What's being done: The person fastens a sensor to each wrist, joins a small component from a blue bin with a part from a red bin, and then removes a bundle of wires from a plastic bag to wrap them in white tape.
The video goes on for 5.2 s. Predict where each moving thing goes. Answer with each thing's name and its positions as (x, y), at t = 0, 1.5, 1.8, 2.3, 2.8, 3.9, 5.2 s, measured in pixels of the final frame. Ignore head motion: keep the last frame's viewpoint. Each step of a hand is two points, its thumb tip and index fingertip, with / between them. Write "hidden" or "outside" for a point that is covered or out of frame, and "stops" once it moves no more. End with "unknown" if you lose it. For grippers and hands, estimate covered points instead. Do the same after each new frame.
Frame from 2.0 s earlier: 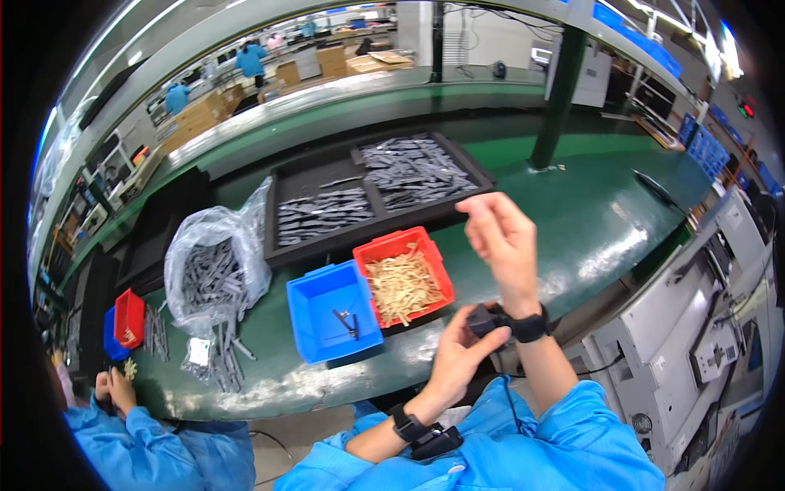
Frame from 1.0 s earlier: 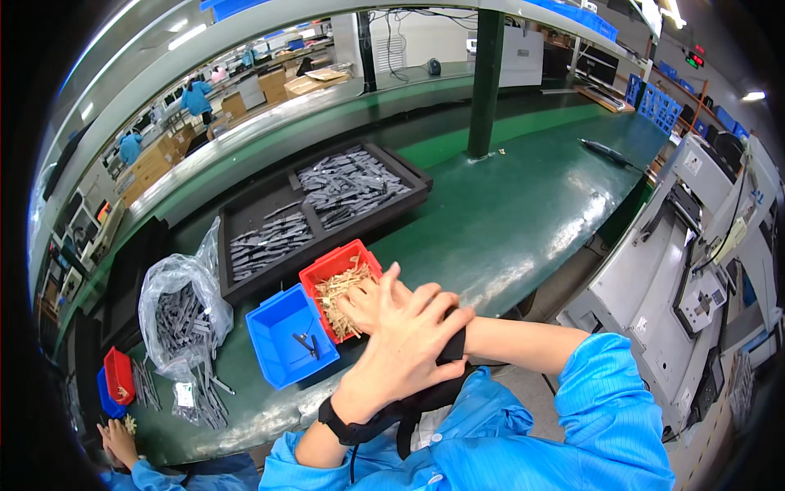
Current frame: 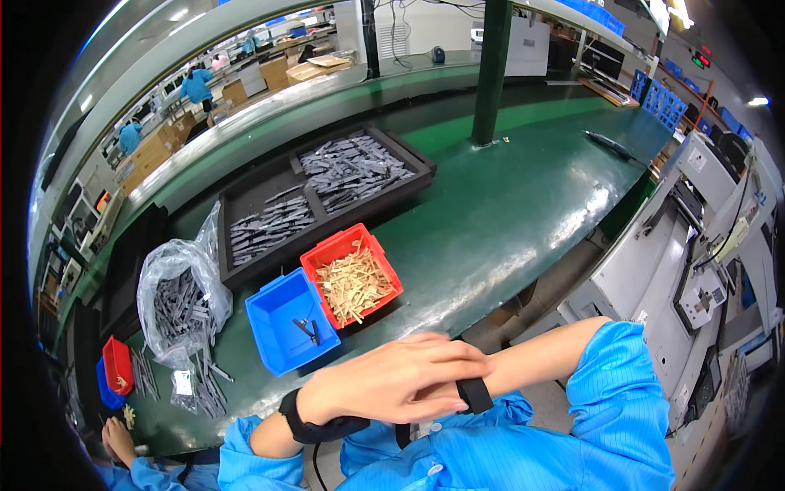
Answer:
left hand: (458, 409)/(486, 363) (478, 398)/(476, 354) (472, 404)/(476, 360) (284, 353)/(284, 346) (308, 261)/(321, 258) (311, 303)/(324, 298) (264, 331)/(245, 305)
right hand: (397, 358)/(390, 339) (365, 382)/(353, 358) (359, 385)/(345, 361) (435, 293)/(423, 298) (341, 423)/(334, 399) (356, 433)/(348, 418) (398, 278)/(400, 264)

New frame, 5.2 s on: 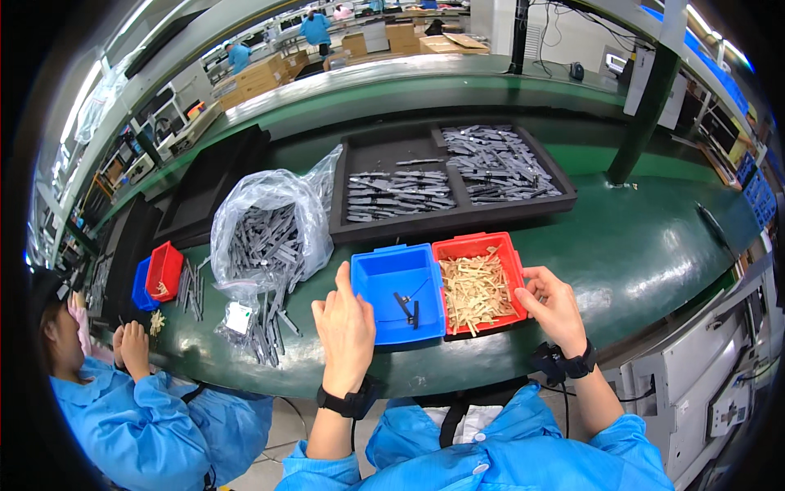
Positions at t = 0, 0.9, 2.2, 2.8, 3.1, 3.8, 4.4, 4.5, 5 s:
small black strip with thin wire: (416, 314) hidden (456, 333) (460, 332) (506, 331) outside (624, 385) (613, 375) (555, 365)
left hand: (358, 298)/(348, 266) (403, 310)/(400, 306) (449, 331)/(446, 332) (451, 335)/(451, 328) (457, 338)/(458, 321) (548, 408)/(555, 403) (361, 444)/(352, 431) (325, 465)/(315, 458) outside
right hand: (518, 291)/(521, 277) (532, 304)/(533, 291) (466, 330)/(460, 324) (471, 334)/(470, 329) (519, 327)/(522, 322) outside (641, 384)/(640, 384) (633, 368)/(632, 367) (578, 346)/(578, 341)

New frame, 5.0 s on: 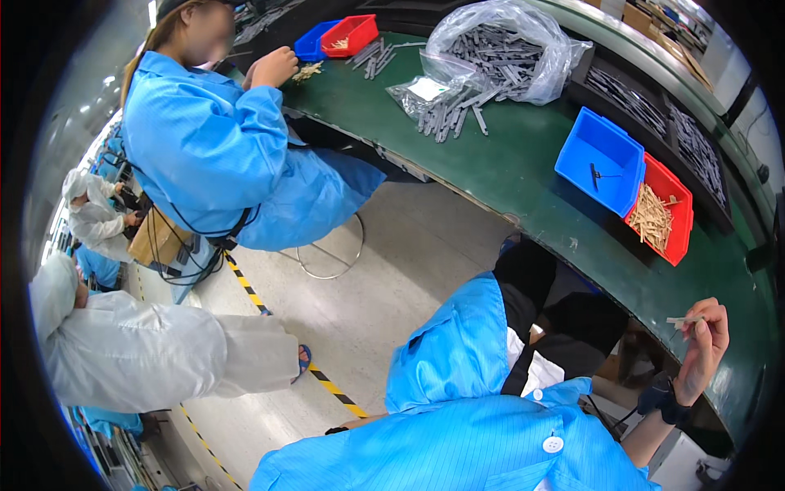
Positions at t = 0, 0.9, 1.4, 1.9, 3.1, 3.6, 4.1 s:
small black strip with thin wire: (683, 320) (668, 345) (688, 388) (682, 398) (651, 311) (656, 257) (666, 227)
left hand: (400, 418)/(406, 413) (393, 374)/(399, 376) (410, 292)/(413, 280) (472, 291)/(478, 274) unknown
right hand: (701, 322)/(698, 322) (691, 355)/(687, 355) (702, 405)/(698, 401) (693, 411)/(695, 406) (663, 305)/(662, 308) (668, 259)/(665, 262) (671, 232)/(673, 232)

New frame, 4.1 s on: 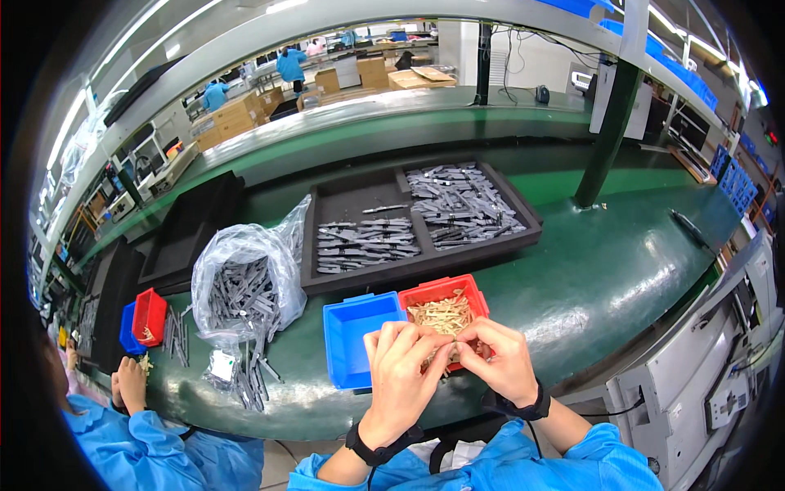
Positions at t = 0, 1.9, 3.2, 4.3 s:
small black strip with thin wire: (451, 350) (448, 367) (409, 354) (496, 373)
left hand: (447, 348)/(447, 341) (441, 357)/(441, 354) (400, 345)/(405, 346) (255, 309)/(250, 302)
right hand: (461, 345)/(464, 341) (464, 357)/(460, 342) (440, 372)/(436, 344) (504, 374)/(511, 378)

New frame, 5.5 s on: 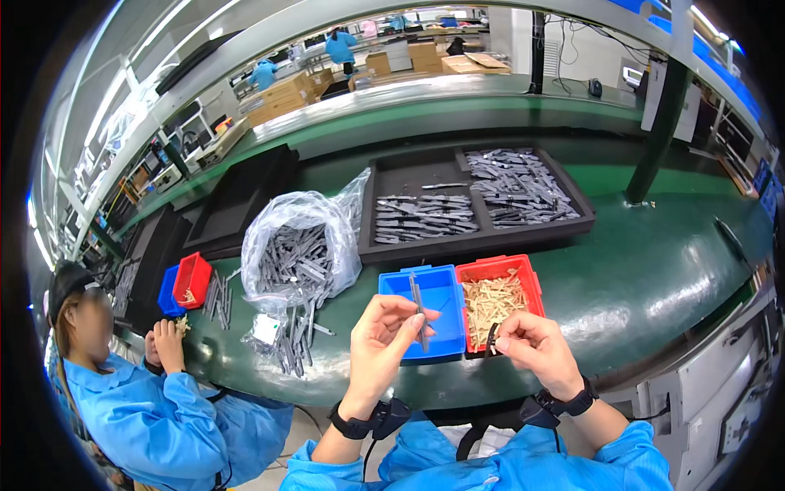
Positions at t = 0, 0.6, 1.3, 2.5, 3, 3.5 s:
small black strip with thin wire: (492, 339) (475, 354) (480, 374) (477, 370) stops
gray plastic bar: (420, 314) (448, 342) (468, 364) stops
left hand: (418, 318)/(419, 301) (463, 351)/(461, 331) (467, 337)/(469, 317) (473, 336)/(476, 318) unknown
right hand: (499, 343)/(503, 343) (486, 363)/(485, 359) (490, 368)/(492, 370) stops

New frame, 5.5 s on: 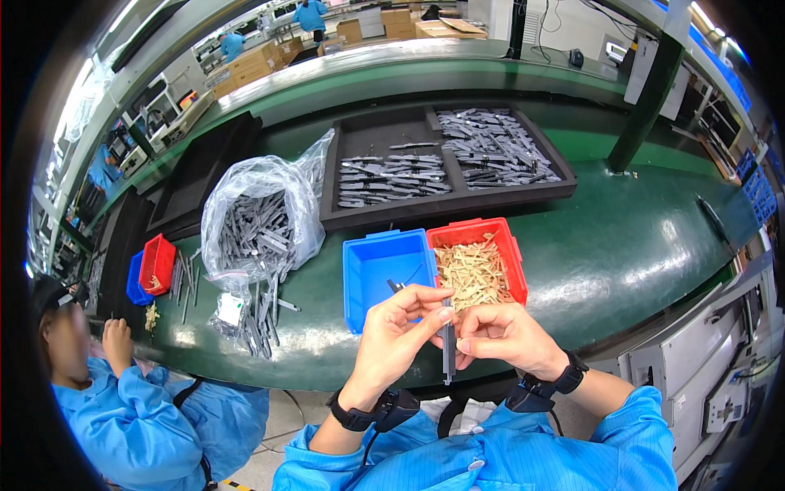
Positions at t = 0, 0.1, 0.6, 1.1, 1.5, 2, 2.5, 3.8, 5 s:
small black strip with thin wire: (451, 350) (451, 350) (452, 352) (451, 353) (451, 351) (453, 345) (428, 322) (435, 317) (441, 317)
gray plastic bar: (446, 341) (447, 342) (448, 343) (446, 344) (445, 336) (454, 326) (418, 304) (428, 306) (434, 306)

